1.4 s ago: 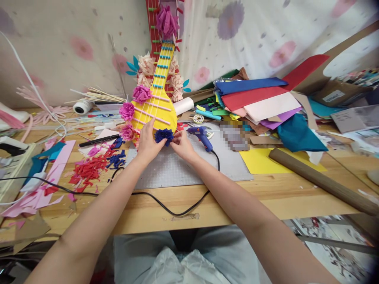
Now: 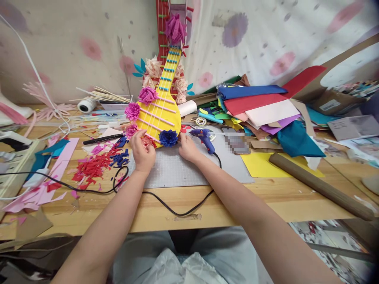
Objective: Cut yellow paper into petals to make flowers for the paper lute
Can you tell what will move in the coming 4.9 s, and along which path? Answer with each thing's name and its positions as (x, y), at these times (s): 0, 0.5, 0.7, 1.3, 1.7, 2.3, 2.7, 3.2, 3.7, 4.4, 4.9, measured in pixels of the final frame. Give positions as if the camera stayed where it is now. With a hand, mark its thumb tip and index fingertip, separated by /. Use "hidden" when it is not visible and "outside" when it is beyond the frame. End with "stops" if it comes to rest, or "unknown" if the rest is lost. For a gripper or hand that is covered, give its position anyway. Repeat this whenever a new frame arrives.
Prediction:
left hand: (148, 146)/(147, 131) (178, 163)/(189, 148) (177, 162)/(186, 146) (182, 158)/(184, 145) (183, 158)/(181, 146) (184, 158)/(180, 146) (184, 158)/(181, 146) (183, 158)/(180, 146) (182, 157)/(180, 147) (182, 156)/(180, 146) (183, 158)/(183, 150)
right hand: (183, 148)/(176, 139) (192, 153)/(191, 146) (188, 155)/(186, 150) (188, 155)/(188, 149) (186, 155)/(187, 150) (185, 155)/(186, 150) (185, 155)/(186, 150) (184, 155)/(185, 150) (185, 156)/(186, 150) (185, 156)/(188, 150) (188, 151)/(194, 148)

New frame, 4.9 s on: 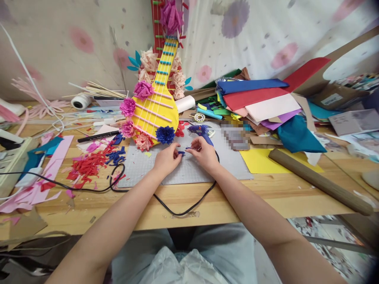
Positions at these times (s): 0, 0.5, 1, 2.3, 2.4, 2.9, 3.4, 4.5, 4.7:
blue hot glue gun: (203, 132) (203, 132) (203, 132) (203, 131) (194, 141) (190, 144) (191, 144) (205, 132) (204, 131)
small blue paper petal: (181, 153) (183, 150) (183, 149) (158, 140) (160, 142) (164, 145) (164, 146) stops
left hand: (181, 155)/(181, 147) (180, 150)/(182, 140) (179, 151)/(179, 140) (159, 142)/(150, 134) (161, 143)/(153, 136) (163, 145)/(156, 138) (164, 146)/(157, 138) (164, 147)/(163, 138) (165, 147)/(163, 136)
right hand: (186, 148)/(192, 145) (187, 151)/(187, 145) (185, 150)/(188, 145) (197, 139)/(197, 141) (190, 147)/(192, 149) (185, 151)/(186, 150) (186, 151)/(187, 150) (201, 137)/(206, 142) (199, 137)/(205, 139)

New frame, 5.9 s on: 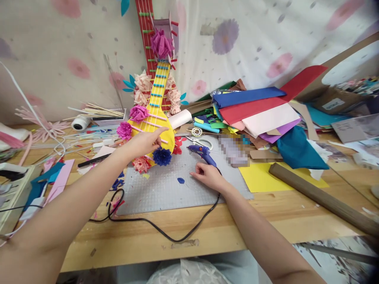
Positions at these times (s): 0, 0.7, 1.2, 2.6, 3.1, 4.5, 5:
blue hot glue gun: (203, 152) (203, 152) (203, 152) (203, 152) (203, 152) (201, 150) (214, 156)
small blue paper petal: (181, 180) (181, 180) (181, 180) (188, 164) (187, 165) (193, 164) (189, 157)
left hand: (158, 145)/(168, 130) (154, 147)/(169, 134) (157, 147)/(167, 130) (185, 174)/(186, 156) (187, 168)/(182, 157) (192, 163)/(185, 158) (187, 158)/(183, 159)
right hand: (191, 174)/(199, 175) (192, 173)/(199, 175) (188, 174)/(192, 173) (192, 166)/(194, 160) (191, 170)/(192, 161) (196, 155)/(200, 155) (208, 162)/(210, 164)

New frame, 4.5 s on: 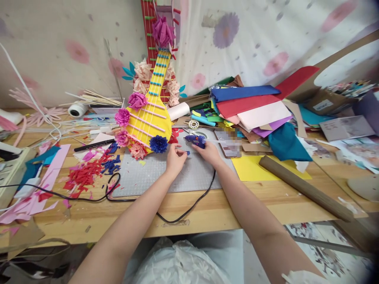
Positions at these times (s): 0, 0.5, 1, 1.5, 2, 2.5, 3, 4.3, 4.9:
blue hot glue gun: (197, 140) (208, 145) (206, 148) stops
small blue paper petal: (188, 153) (184, 147) (184, 149) (184, 150) (184, 150) (184, 150) (189, 150) (143, 133) hidden
left hand: (187, 152)/(181, 147) (183, 147)/(179, 148) (183, 150)/(179, 150) (183, 150)/(179, 150) (183, 150)/(180, 150) (182, 150)/(179, 150) (187, 149)/(183, 151) (140, 133)/(137, 130) (156, 139)/(160, 122)
right hand: (192, 145)/(195, 146) (203, 150)/(205, 154) (202, 153)/(205, 158) (202, 154)/(203, 156) (202, 154)/(205, 158) (202, 155)/(203, 156) (203, 151)/(205, 153) (201, 151)/(205, 156) (196, 160)/(203, 157)

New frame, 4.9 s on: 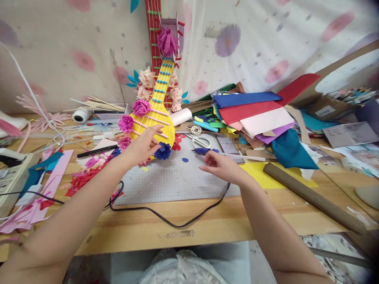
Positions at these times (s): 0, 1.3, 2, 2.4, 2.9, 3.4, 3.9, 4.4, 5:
small blue paper petal: hidden hidden hidden hidden hidden hidden hidden (189, 161) (197, 172)
left hand: (160, 146)/(164, 129) (154, 142)/(161, 132) (155, 144)/(166, 136) (151, 147)/(166, 138) (153, 144)/(159, 130) (178, 170)/(183, 155) (184, 164)/(181, 156) (183, 163)/(179, 157) (183, 164)/(181, 160)
right hand: (201, 167)/(207, 164) (162, 162)/(154, 155) (162, 162)/(156, 155) (168, 162)/(161, 154) (193, 161)/(188, 158) (190, 161)/(187, 157) (187, 165)/(189, 158) (191, 164)/(189, 158) (211, 175)/(213, 174)

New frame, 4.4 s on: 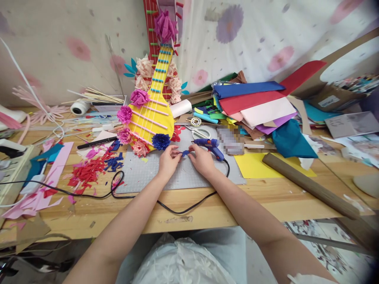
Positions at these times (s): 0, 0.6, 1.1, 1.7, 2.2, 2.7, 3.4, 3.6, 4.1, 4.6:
small blue paper petal: (188, 152) (196, 162) stops
right hand: (190, 154)/(188, 149) (209, 165)/(212, 164) (204, 148)/(207, 150) (204, 154)/(208, 157) (203, 154)/(207, 157) (204, 155)/(205, 156) (204, 155)/(205, 156) (204, 155)/(205, 156) (205, 152)/(206, 151) (202, 146)/(208, 149)

